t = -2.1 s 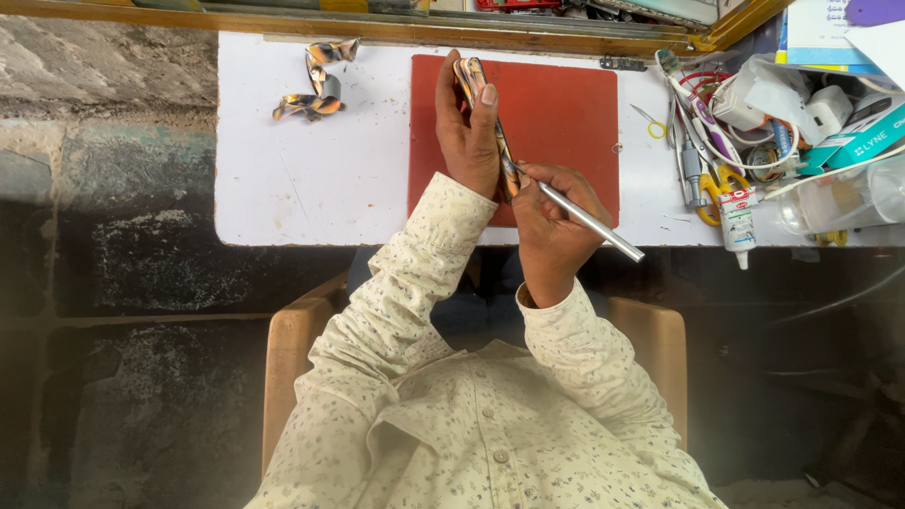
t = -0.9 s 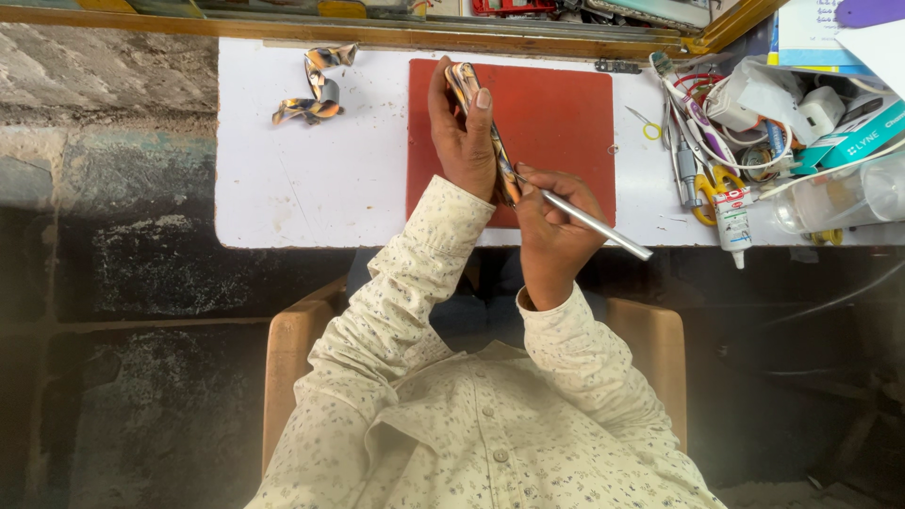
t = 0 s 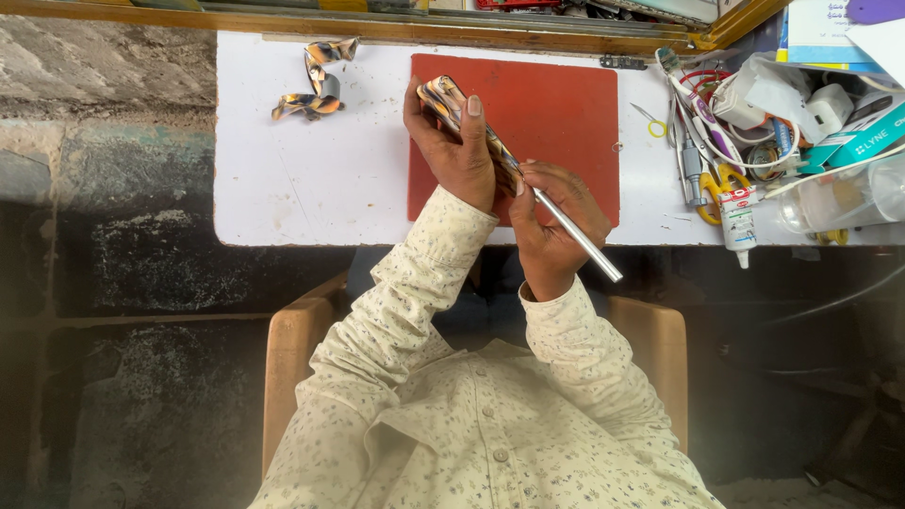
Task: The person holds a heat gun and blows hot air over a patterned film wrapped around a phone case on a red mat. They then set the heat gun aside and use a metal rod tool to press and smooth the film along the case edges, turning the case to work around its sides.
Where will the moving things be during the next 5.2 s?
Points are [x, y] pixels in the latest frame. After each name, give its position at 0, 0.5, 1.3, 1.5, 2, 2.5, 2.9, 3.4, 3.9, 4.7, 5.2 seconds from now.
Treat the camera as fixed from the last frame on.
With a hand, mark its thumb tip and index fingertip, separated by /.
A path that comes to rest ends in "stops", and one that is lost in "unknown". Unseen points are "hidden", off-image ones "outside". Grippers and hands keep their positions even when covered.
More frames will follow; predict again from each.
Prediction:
phone case wrapped in patterned film: [475, 136] [475, 136] [475, 133] [474, 136] [549, 141] [502, 136] [498, 125] [492, 124] [491, 124] [493, 126] [498, 131]
silver metal craft knife: [571, 229] [565, 233] [571, 232] [589, 209] [691, 75] [627, 42] [602, 167] [563, 179] [555, 159] [558, 169] [571, 168]
left hand: [473, 103]/[419, 80] [474, 103]/[420, 79] [470, 101]/[422, 78] [449, 98]/[418, 84] [421, 122]/[493, 125] [511, 66]/[517, 72] [477, 68]/[473, 68] [465, 71]/[480, 61] [458, 76]/[482, 76] [469, 76]/[483, 80] [487, 93]/[454, 72]
right hand: [523, 180]/[530, 173] [521, 180]/[528, 173] [525, 185]/[530, 177] [561, 170]/[556, 154] [697, 38]/[658, 21] [642, 16]/outside [582, 148]/[561, 135] [513, 150]/[516, 133] [502, 136]/[507, 119] [510, 139]/[513, 126] [520, 141]/[523, 125]

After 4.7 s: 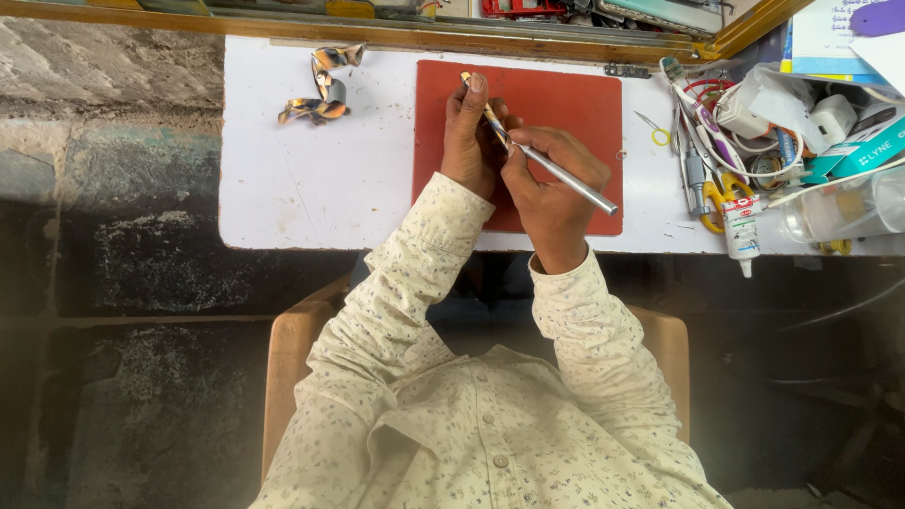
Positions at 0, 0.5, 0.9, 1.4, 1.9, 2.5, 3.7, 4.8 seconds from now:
phone case wrapped in patterned film: [496, 131] [501, 136] [503, 151] [535, 146] [542, 146] [538, 150] stops
silver metal craft knife: [561, 174] [575, 173] [585, 180] [603, 196] [601, 210] [599, 205] [605, 208] [611, 207]
left hand: [472, 82]/[486, 86] [490, 99]/[457, 78] [480, 150]/[468, 131] [506, 166]/[504, 142] [516, 169]/[513, 147] [516, 180]/[513, 165] [525, 205]/[523, 181] [577, 108]/[560, 76]
right hand: [513, 144]/[517, 131] [523, 146]/[526, 130] [528, 160]/[531, 147] [550, 166]/[554, 151] [551, 172]/[559, 160] [549, 171]/[556, 162] [552, 181]/[561, 174] [562, 181]/[570, 173]

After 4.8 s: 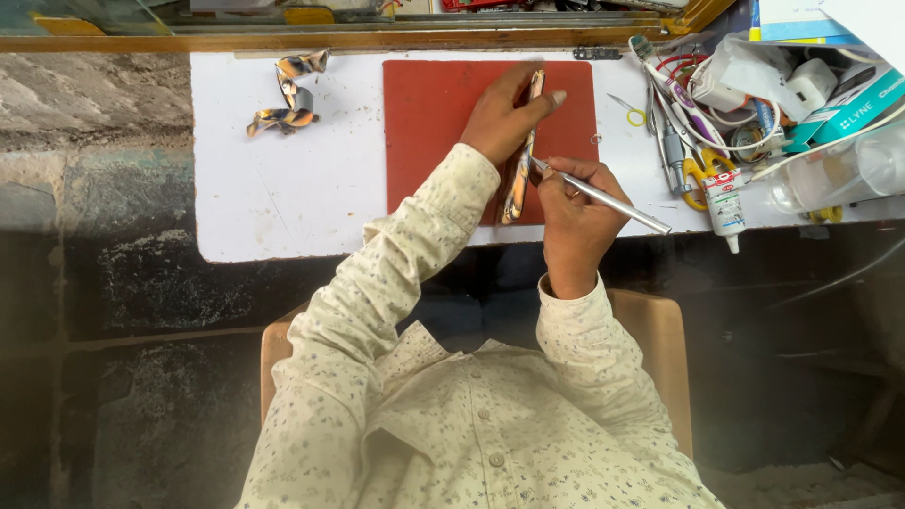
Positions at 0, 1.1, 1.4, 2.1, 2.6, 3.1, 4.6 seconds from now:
phone case wrapped in patterned film: [523, 148] [497, 159] [498, 159] [498, 158] [494, 157] [485, 159] [520, 186]
silver metal craft knife: [600, 195] [581, 240] [581, 243] [582, 250] [580, 249] [603, 209] [620, 203]
left hand: [559, 97]/[540, 66] [499, 115]/[483, 99] [499, 118]/[484, 98] [499, 118]/[482, 97] [492, 116]/[475, 100] [451, 104]/[435, 109] [498, 195]/[512, 177]
right hand: [548, 172]/[555, 163] [528, 208]/[529, 196] [529, 211]/[531, 200] [529, 215]/[532, 205] [529, 215]/[531, 208] [557, 177]/[563, 168] [549, 195]/[550, 188]

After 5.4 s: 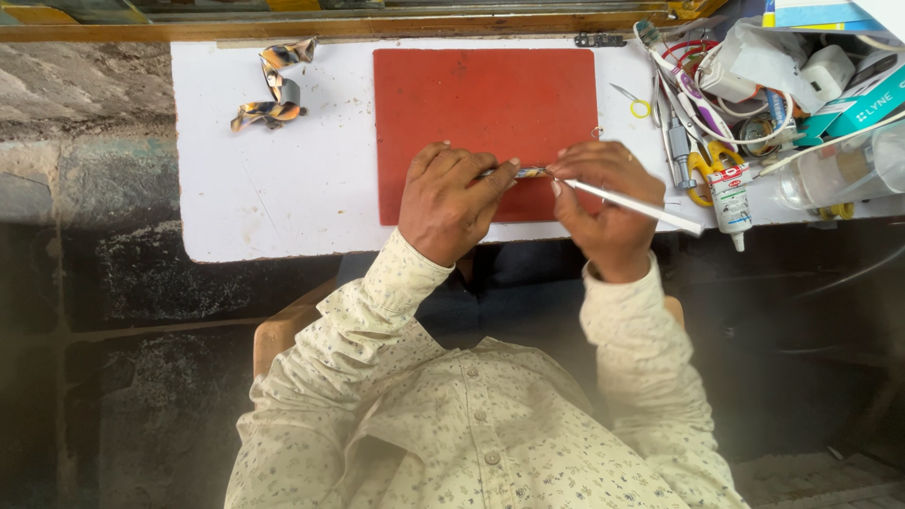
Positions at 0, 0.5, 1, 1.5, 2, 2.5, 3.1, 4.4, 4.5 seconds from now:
silver metal craft knife: [624, 201] [592, 237] [587, 239] [571, 244] [566, 239] [564, 238] [573, 234] [623, 129] [622, 126]
left hand: [503, 180]/[515, 164] [509, 172]/[515, 155] [509, 176]/[516, 159] [515, 169]/[514, 167] [514, 160]/[510, 163] stops
right hand: [555, 177]/[558, 170] [543, 190]/[551, 180] [539, 191]/[547, 180] [536, 192]/[541, 180] [536, 186]/[539, 174] [536, 186]/[538, 174] [537, 187]/[540, 175] [561, 167]/[547, 160] [562, 169]/[550, 160]

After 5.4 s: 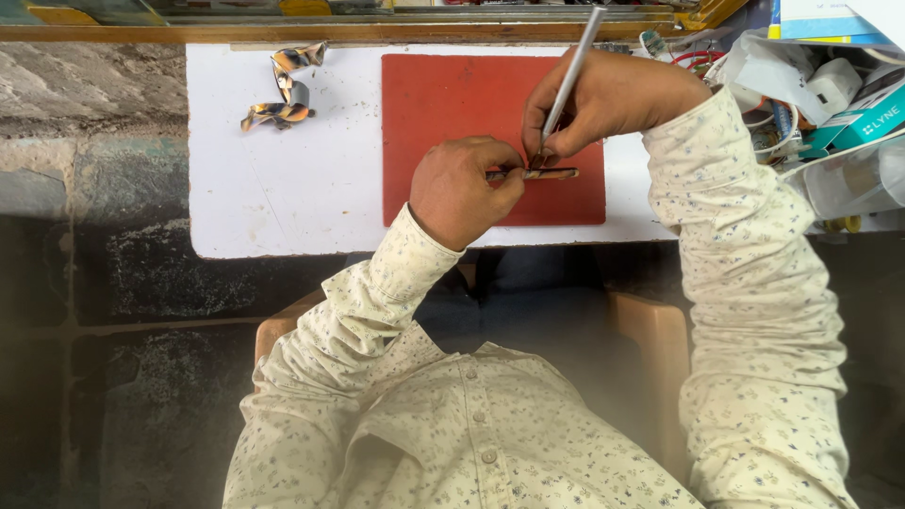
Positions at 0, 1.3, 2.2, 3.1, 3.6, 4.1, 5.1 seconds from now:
phone case wrapped in patterned film: [530, 174] [532, 173] [529, 175] [530, 172] [536, 171] [535, 170] [534, 141]
silver metal craft knife: [568, 82] [646, 89] [610, 225] [579, 245] [577, 248] [558, 252] [649, 239]
left hand: [515, 172]/[515, 172] [519, 168]/[520, 168] [518, 171]/[516, 173] [521, 169]/[520, 169] [528, 167]/[524, 169] [527, 167]/[525, 166] [512, 144]/[512, 134]
right hand: [555, 155]/[540, 153] [569, 116]/[564, 96] [554, 193]/[552, 182] [544, 193]/[546, 182] [551, 187]/[550, 188] [535, 189]/[542, 191] [633, 182]/[645, 174]

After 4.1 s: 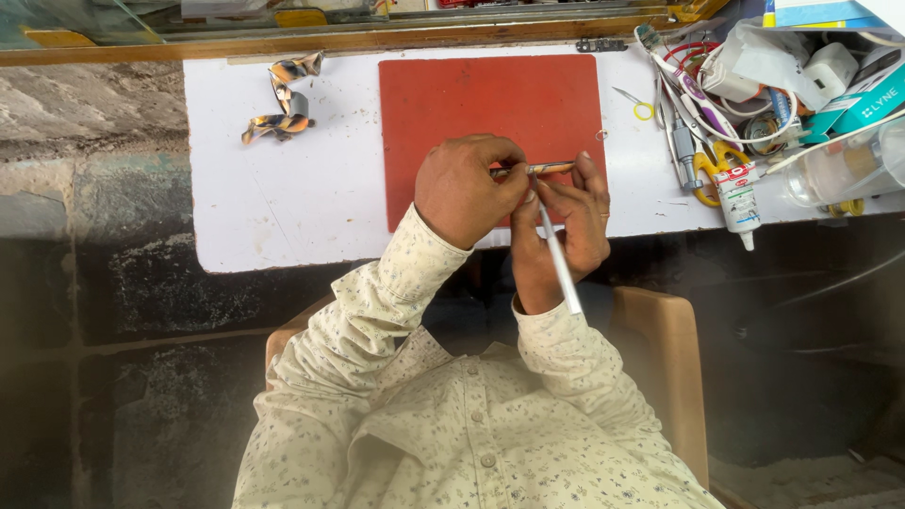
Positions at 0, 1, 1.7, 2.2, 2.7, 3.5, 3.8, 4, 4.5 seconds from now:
phone case wrapped in patterned film: [530, 170] [528, 141] [475, 105] [481, 106] [477, 113] [476, 118] [475, 123] [483, 126] [484, 126]
silver metal craft knife: [556, 250] [645, 234] [533, 215] [523, 223] [527, 225] [529, 228] [563, 221] [586, 197] [574, 143]
left hand: [522, 167]/[520, 166] [506, 144]/[506, 135] [448, 79]/[471, 78] [479, 105]/[487, 82] [474, 79]/[440, 32] [470, 79]/[444, 41] [448, 62]/[443, 43] [463, 72]/[457, 44] [462, 73]/[454, 45]
right hand: [531, 188]/[538, 190] [628, 177]/[639, 169] [486, 174]/[502, 147] [484, 176]/[502, 151] [492, 178]/[504, 152] [492, 183]/[502, 156] [526, 169]/[525, 148] [547, 157]/[555, 137] [511, 126]/[518, 108]

